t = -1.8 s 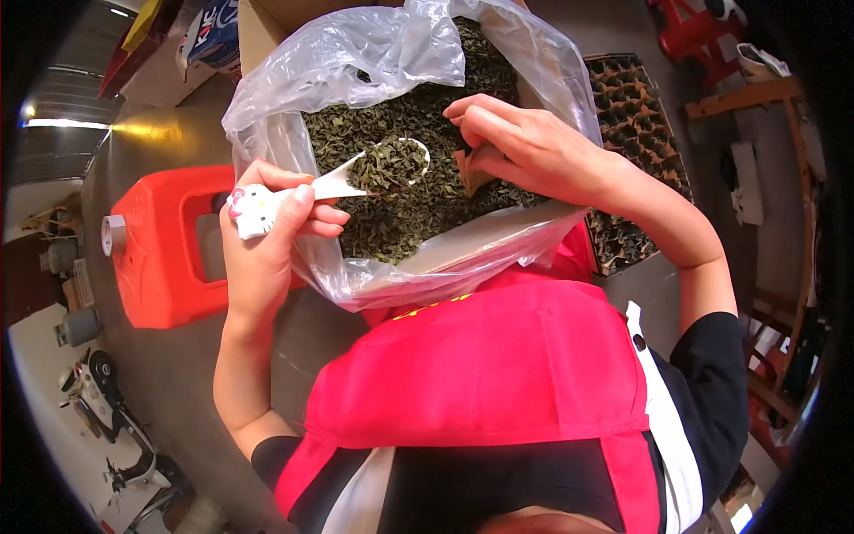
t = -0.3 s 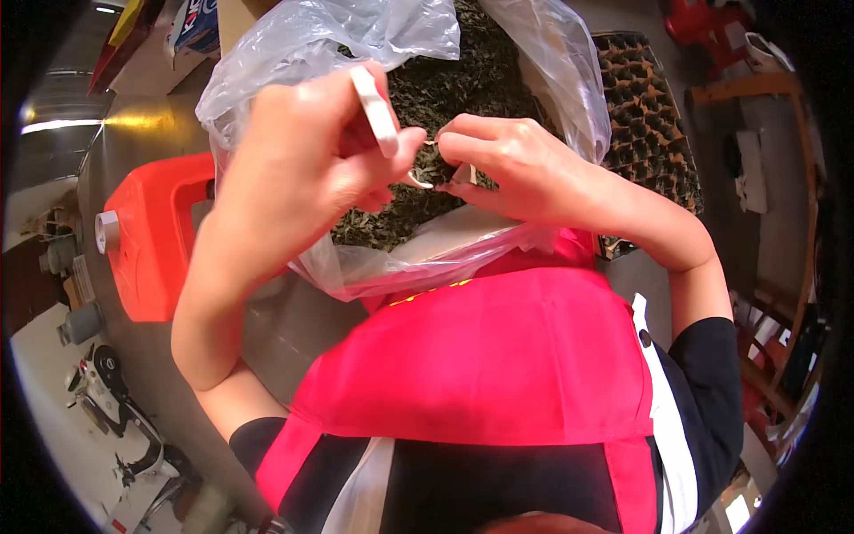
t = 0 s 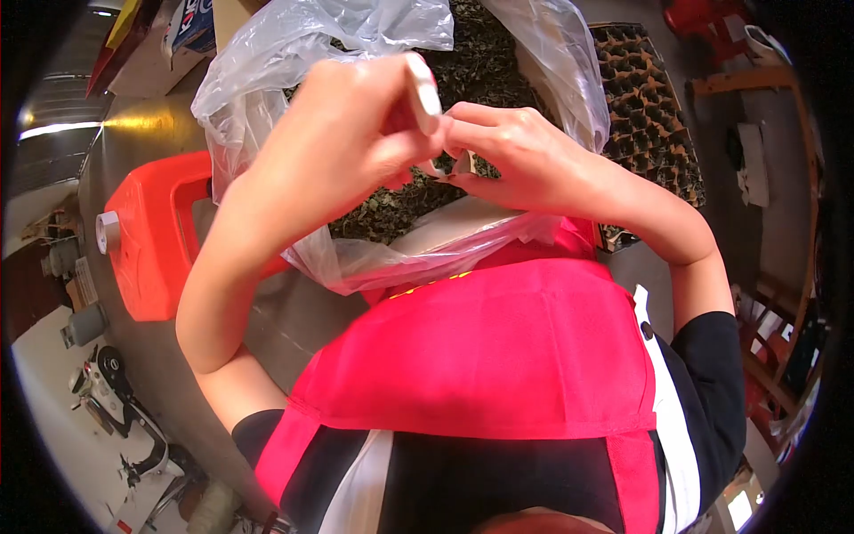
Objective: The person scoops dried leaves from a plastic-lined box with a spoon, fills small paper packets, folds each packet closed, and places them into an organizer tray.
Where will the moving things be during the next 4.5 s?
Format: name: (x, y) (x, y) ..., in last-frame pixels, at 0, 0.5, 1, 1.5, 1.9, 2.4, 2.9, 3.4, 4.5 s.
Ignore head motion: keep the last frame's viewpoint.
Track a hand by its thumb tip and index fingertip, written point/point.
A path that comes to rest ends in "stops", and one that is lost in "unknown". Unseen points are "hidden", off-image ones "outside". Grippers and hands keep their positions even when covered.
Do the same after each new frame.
white Hello Kitty spoon: (428, 127) (368, 133) (436, 152) (395, 107) (412, 109) (355, 142) (371, 150) (382, 157) (382, 167)
small brown paper packet: (462, 163) (464, 126) (491, 87) (493, 112) (493, 115) (493, 85) (720, 97) (701, 129) (694, 129)
left hand: (441, 120)/(407, 125) (384, 107)/(357, 124) (439, 149)/(427, 148) (388, 96)/(373, 98) (410, 101)/(390, 101) (340, 128)/(328, 137) (365, 137)/(347, 148) (378, 145)/(358, 158) (382, 156)/(361, 168)
right hand: (461, 178)/(454, 153) (479, 147)/(491, 124) (498, 115)/(514, 95) (501, 127)/(493, 84) (498, 132)/(486, 87) (498, 122)/(511, 102) (749, 99)/(752, 59) (714, 128)/(719, 122) (705, 129)/(716, 131)

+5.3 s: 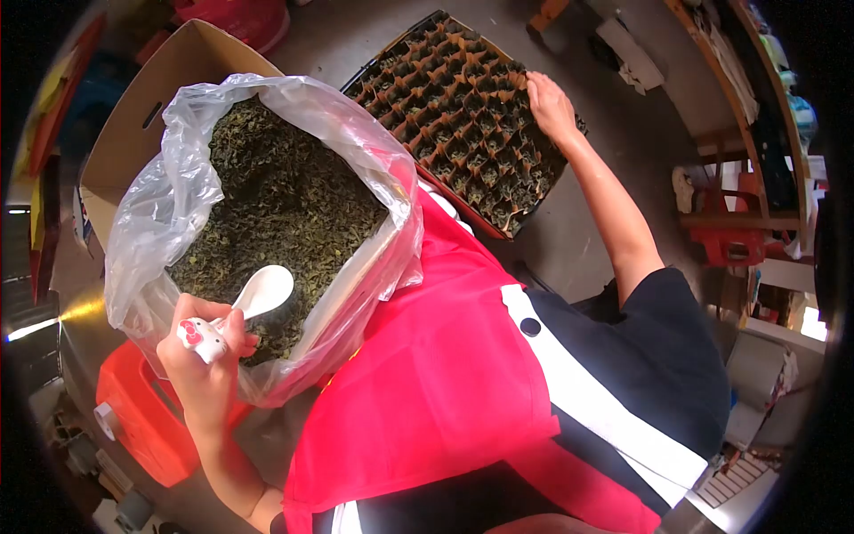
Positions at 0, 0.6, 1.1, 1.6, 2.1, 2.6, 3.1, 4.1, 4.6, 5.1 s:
white Hello Kitty spoon: (237, 311) (284, 243) (305, 218) (286, 204) (251, 278) (211, 310) (211, 312) (219, 293) (213, 284) (226, 266)
small brown paper packet: hidden hidden (153, 198) (102, 180) (232, 205) (307, 251) (310, 247) (314, 241) (313, 242) (306, 246)
left hand: (234, 309)/(227, 321) (268, 246)/(264, 232) (297, 220)/(293, 220) (298, 209)/(292, 215) (233, 277)/(234, 278) (189, 316)/(189, 315) (188, 320)/(188, 316) (204, 299)/(204, 296) (229, 275)/(216, 284) (234, 253)/(218, 266)
right hand: (528, 83)/(529, 73) (229, 51)/(202, 51) (162, 204)/(146, 197) (117, 191)/(105, 182) (255, 206)/(197, 173) (310, 251)/(299, 232) (315, 236)/(306, 219) (316, 260)/(304, 242) (320, 257)/(299, 239) (308, 263)/(295, 241)

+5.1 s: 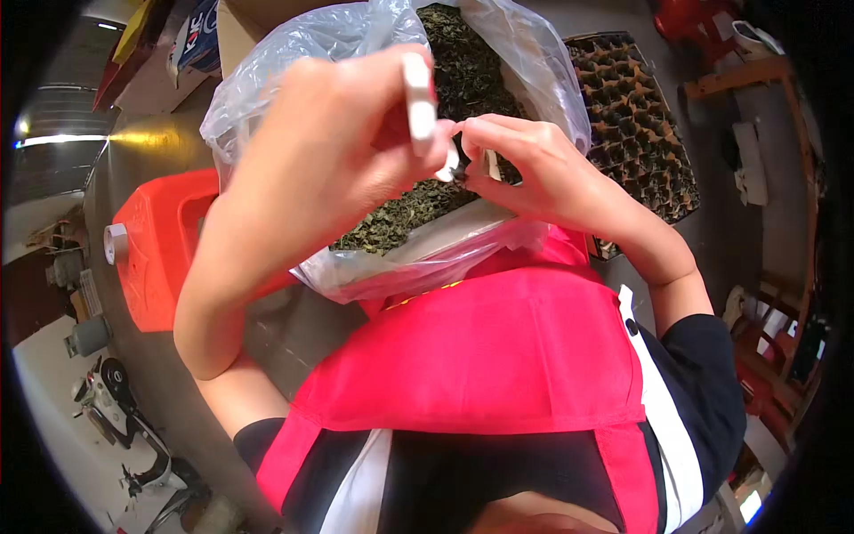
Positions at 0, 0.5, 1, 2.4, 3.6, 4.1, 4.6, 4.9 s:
white Hello Kitty spoon: (430, 131) (418, 172) (399, 167) (366, 163) (375, 183) (386, 184) (390, 177) (399, 157)
small brown paper packet: (483, 163) (477, 145) (492, 139) (488, 156) (707, 79) (678, 90) (671, 87) (661, 91)
left hand: (449, 124)/(419, 125) (424, 173)/(412, 160) (386, 155)/(381, 159) (337, 154)/(330, 154) (353, 174)/(345, 174) (369, 176)/(360, 178) (387, 182)/(377, 178) (387, 180)/(398, 163)
right hand: (473, 180)/(477, 153) (490, 178)/(487, 138) (495, 162)/(491, 116) (494, 180)/(497, 145) (718, 78)/(721, 55) (684, 76)/(700, 79) (685, 70)/(703, 79) (659, 76)/(681, 86)

